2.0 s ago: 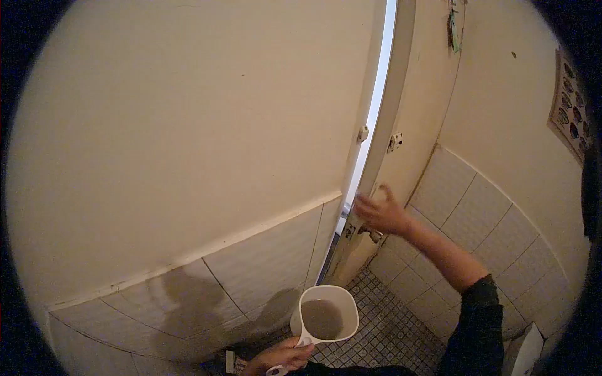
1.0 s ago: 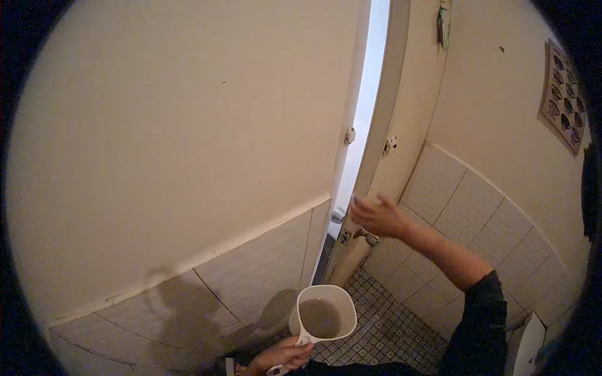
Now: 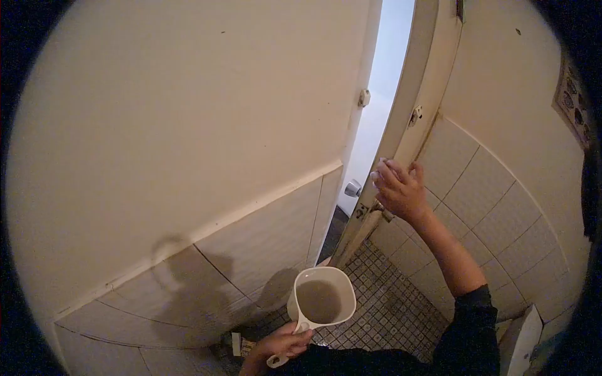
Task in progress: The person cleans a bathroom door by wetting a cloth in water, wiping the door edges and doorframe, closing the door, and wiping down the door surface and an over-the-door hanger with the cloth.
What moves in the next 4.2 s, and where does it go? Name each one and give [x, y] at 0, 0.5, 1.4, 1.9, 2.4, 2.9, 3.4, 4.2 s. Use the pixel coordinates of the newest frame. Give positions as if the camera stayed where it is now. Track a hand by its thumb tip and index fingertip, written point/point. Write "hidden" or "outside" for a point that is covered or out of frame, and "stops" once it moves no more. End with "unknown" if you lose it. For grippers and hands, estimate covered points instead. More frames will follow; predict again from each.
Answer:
white plastic water dipper: [322, 301] [341, 306] [394, 347] [410, 355] [372, 339] [351, 319] [344, 317] [334, 321]
small white cloth: [379, 170] [403, 191] [374, 339] [391, 347] [372, 328] [404, 271] [386, 268] [388, 264]
cream door with metal knobs: [388, 158] [398, 174] [413, 189] [413, 189] [413, 189] [421, 186] [410, 189] [403, 203]
left hand: [311, 333]/[312, 334] [328, 338]/[326, 339] outside outside [361, 358]/[357, 360] [342, 335]/[342, 336] [336, 327]/[335, 330] [328, 325]/[328, 328]
right hand: [380, 192]/[378, 178] [404, 215]/[402, 196] [371, 353]/[371, 332] [384, 361]/[389, 356] [375, 323]/[367, 317] [396, 277]/[401, 274] [379, 273]/[380, 271] [385, 267]/[384, 267]

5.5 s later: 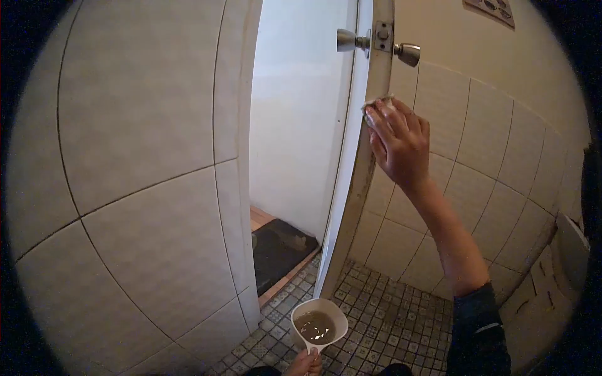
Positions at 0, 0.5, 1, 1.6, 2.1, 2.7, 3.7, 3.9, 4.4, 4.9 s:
small white cloth: [375, 106] [377, 56] [369, 63] [366, 56] [377, 81] [386, 65] [379, 138] [370, 157] [366, 157] [354, 161]
cream door with metal knobs: [366, 136] [368, 128] [361, 124] [360, 119] [363, 120] [365, 122] [366, 118] [365, 120] [360, 121] [354, 118]
left hand: [313, 350]/[313, 359] [314, 350]/[313, 358] [311, 348]/[313, 356] [309, 346]/[311, 353] [313, 347]/[311, 356] [314, 346]/[314, 352] [313, 346]/[310, 356] [314, 346]/[311, 353] [312, 342]/[314, 353] [310, 344]/[319, 342]
right hand: [377, 134]/[370, 109] [385, 72]/[377, 52] [377, 87]/[370, 68] [375, 74]/[368, 57] [384, 97]/[382, 81] [386, 82]/[387, 69] [378, 157]/[378, 153] [371, 171]/[371, 167] [367, 163]/[371, 160] [360, 172]/[354, 162]

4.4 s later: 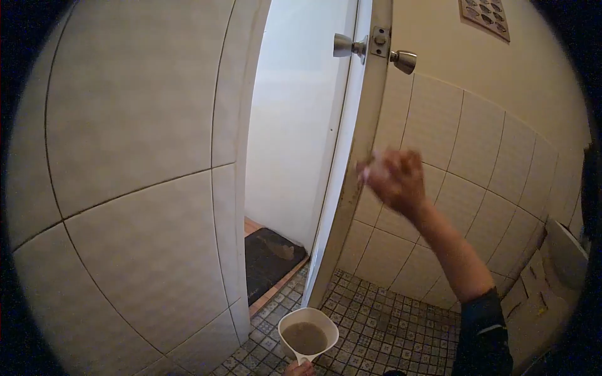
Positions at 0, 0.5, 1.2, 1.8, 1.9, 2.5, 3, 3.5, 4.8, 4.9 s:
white plastic water dipper: [308, 336] [303, 335] [297, 333] [296, 333] [295, 333] [312, 354] outside outside [320, 372] [320, 372]
small white cloth: [367, 167] [355, 171] [346, 132] [342, 123] [335, 162] [331, 271] [323, 369] outside [327, 350] [343, 309]
cream door with metal knobs: [363, 130] [358, 126] [339, 108] [334, 105] [337, 116] [353, 210] stops
left hand: [305, 356]/[308, 366] [303, 358]/[313, 355] [299, 357]/[304, 358] [298, 361]/[297, 366] [297, 361]/[295, 367] [318, 369]/outside outside outside [316, 316]/[320, 302] [320, 315]/[325, 300]
right hand: [367, 173]/[373, 170] [360, 182]/[354, 172] [346, 158]/[344, 148] [340, 151]/[339, 143] [336, 188]/[335, 181] [331, 290]/[328, 275] [312, 371]/[312, 369] outside [316, 355]/[317, 351] [340, 316]/[342, 294]

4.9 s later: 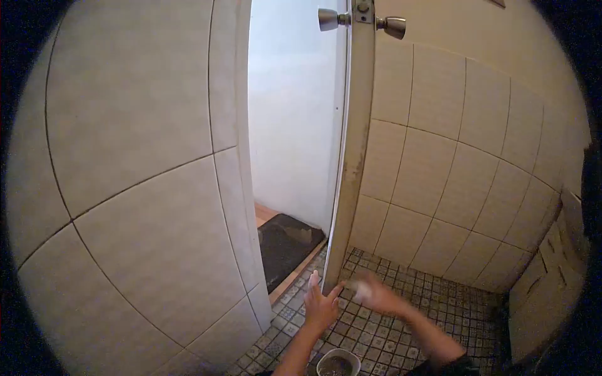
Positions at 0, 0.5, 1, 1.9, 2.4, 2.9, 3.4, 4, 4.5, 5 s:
small white cloth: [359, 290] [356, 93] [358, 147] [382, 168] [376, 171] [370, 147] [358, 109] [350, 131] [339, 266] [339, 272]
cream door with metal knobs: [357, 122] [356, 128] [361, 111] [371, 115] [369, 118] [368, 116] [361, 135] [353, 151] [358, 140] [358, 143]
right hand: [356, 298]/[358, 275] [360, 119]/[356, 98] [363, 173]/[356, 160] [374, 197]/[372, 192] [364, 193]/[367, 186] [366, 171]/[366, 161] [357, 137]/[358, 125] [359, 156]/[352, 140] [347, 275]/[339, 270] [340, 285]/[335, 284]

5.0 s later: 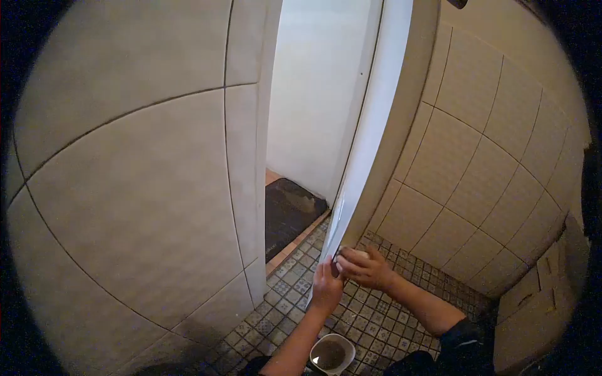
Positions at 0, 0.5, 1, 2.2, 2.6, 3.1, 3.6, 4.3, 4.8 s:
small white cloth: [350, 254] [359, 248] [356, 251] [367, 208] [346, 264] [334, 271] [339, 277] [325, 350] [328, 350]
cream door with metal knobs: [391, 111] [389, 114] [389, 116] [384, 126] [384, 128] [384, 131] [388, 141] [375, 169] [381, 197]
left hand: [342, 272]/[345, 262] [342, 273]/[341, 267] [343, 274]/[344, 268] [333, 287]/[326, 271] [333, 287]/[329, 280] [329, 288]/[330, 278] [331, 291]/[334, 283] [337, 302]/[344, 290] [356, 247]/[347, 236]
right hand: [349, 269]/[344, 267] [356, 258]/[351, 258] [352, 265]/[349, 263] [363, 234]/[355, 225] [349, 274]/[341, 272] [338, 285]/[328, 279] [339, 289]/[336, 284] [321, 360]/[318, 352] [323, 351]/[323, 340]

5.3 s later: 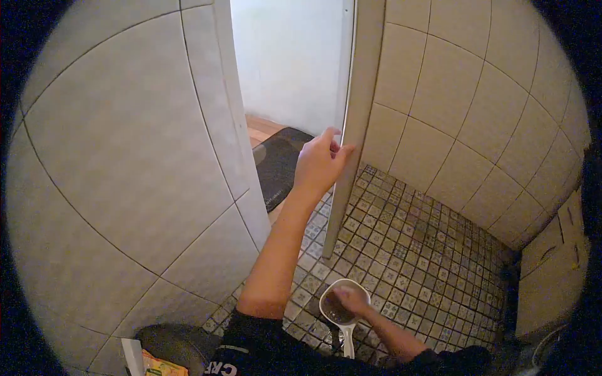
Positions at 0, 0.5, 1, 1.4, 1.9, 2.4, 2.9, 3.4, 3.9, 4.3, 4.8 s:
small white cloth: [340, 294] [354, 153] [338, 229] [356, 171] [343, 223] [367, 164] [331, 233] [341, 199] [324, 248] [327, 231] [339, 230]
cream door with metal knobs: [359, 94] [358, 110] [357, 113] [359, 110] [358, 128] [359, 130] [348, 134] [347, 131] [346, 134] [341, 137] [348, 134]
left hand: [353, 148]/[338, 138] [344, 151]/[338, 144] [347, 149]/[341, 142] [348, 149]/[343, 144] [350, 150]/[344, 147] [352, 149]/[346, 147] [340, 148]/[333, 144] [340, 149]/[334, 147] [340, 148]/[333, 147] [335, 148]/[326, 147] [341, 150]/[336, 150]
right hand: [336, 292]/[336, 292] [362, 184]/[350, 166] [344, 248]/[335, 235] [359, 191]/[353, 177] [349, 239]/[343, 228] [363, 193]/[361, 171] [341, 249]/[329, 238] [353, 213]/[338, 201] [332, 262]/[323, 252] [340, 244]/[330, 237] [347, 244]/[337, 235]

